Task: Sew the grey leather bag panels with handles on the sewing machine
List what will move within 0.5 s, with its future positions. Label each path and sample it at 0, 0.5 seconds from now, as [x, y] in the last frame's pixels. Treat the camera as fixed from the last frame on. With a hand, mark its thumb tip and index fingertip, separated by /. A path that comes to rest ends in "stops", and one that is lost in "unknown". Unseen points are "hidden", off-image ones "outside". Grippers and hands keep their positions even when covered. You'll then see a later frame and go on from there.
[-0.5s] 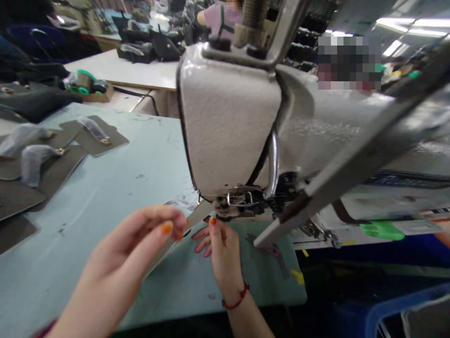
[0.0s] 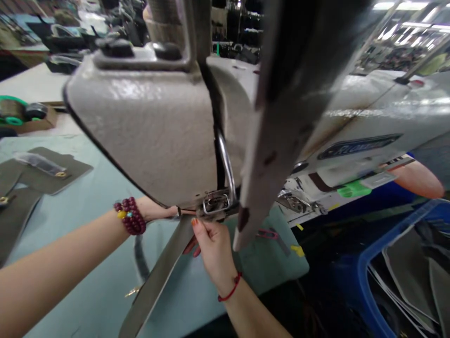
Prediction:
grey leather panel with wrapped handle: [159, 274] [213, 282]
right hand: [194, 220]/[192, 243] [207, 221]/[216, 240]

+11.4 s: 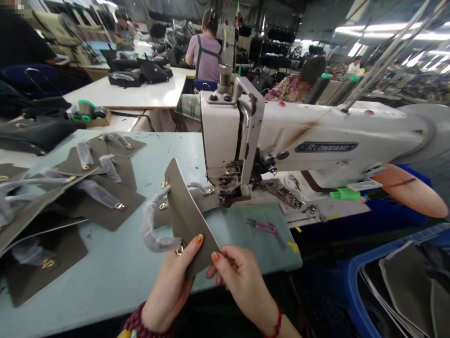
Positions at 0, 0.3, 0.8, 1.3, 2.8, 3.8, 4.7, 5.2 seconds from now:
grey leather panel with wrapped handle: [200, 199] [200, 199] [200, 199] [200, 199] [200, 199] [200, 199] [144, 178] hidden
grey leather panel with wrapped handle: [187, 216] [194, 194] [207, 202] [206, 198] [199, 194] [183, 214] [193, 217] [193, 217]
pink thread snips: [263, 226] [263, 226] [263, 226] [263, 226] [263, 226] hidden [237, 217] [213, 209]
left hand: [203, 237]/[204, 237] [209, 204]/[211, 206] [217, 188]/[218, 187] [217, 198]/[214, 194] [217, 194]/[211, 197] [222, 204]/[227, 212] [150, 173]/[151, 177] unknown
right hand: [212, 253]/[209, 273] [217, 219]/[216, 236] [220, 201]/[215, 216] [219, 203]/[214, 215] [218, 204]/[210, 214] [243, 213]/[236, 220] [240, 222]/[241, 219] [218, 219]/[219, 221]

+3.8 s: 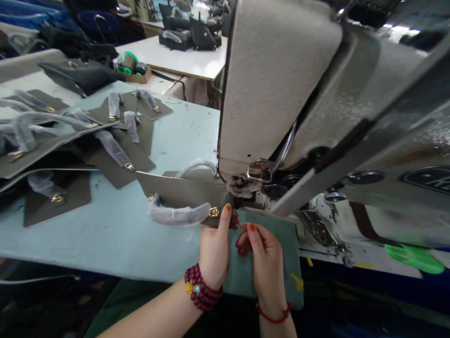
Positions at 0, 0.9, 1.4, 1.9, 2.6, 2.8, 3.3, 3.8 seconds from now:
grey leather panel with wrapped handle: [193, 173] [151, 143] hidden hidden hidden hidden hidden hidden
grey leather panel with wrapped handle: [184, 197] [192, 207] [192, 207] [192, 207] [166, 189] [164, 192] [167, 188] [170, 195]
pink thread snips: hidden [242, 227] [215, 207] [281, 242] stops
left hand: [229, 204]/[232, 214] [158, 141]/[160, 146] unknown
right hand: [250, 224]/[240, 228] [244, 234]/[246, 230] [219, 219]/[219, 221] [251, 230]/[246, 221] [226, 205]/[213, 215] [227, 206]/[214, 212] [228, 202]/[216, 209] [226, 215]/[211, 224]

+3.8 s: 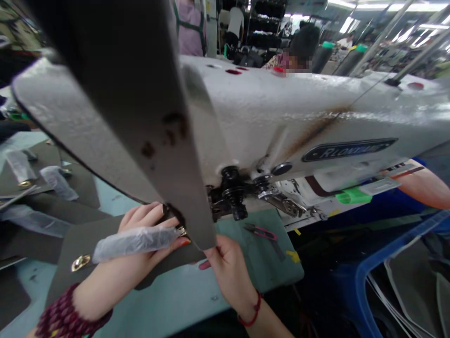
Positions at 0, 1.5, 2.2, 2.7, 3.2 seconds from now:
grey leather panel with wrapped handle: [130, 249] [132, 243] [129, 244] [131, 234] [151, 224]
left hand: [183, 237]/[178, 225] [158, 225]/[173, 229] [192, 223]/[184, 224] unknown
right hand: [202, 237]/[193, 251] [201, 235]/[195, 251] [201, 229]/[191, 248] [203, 223]/[193, 236] [200, 211]/[200, 244]

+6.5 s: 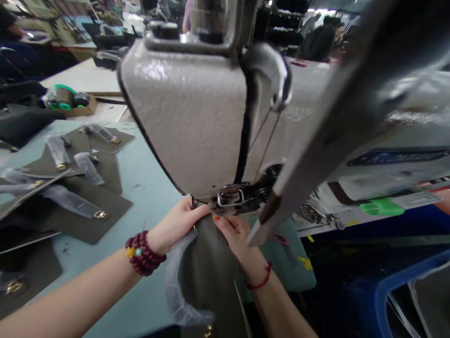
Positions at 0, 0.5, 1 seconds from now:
right hand: [215, 216]/[223, 238] [216, 216]/[226, 237] [219, 253]/[211, 267]

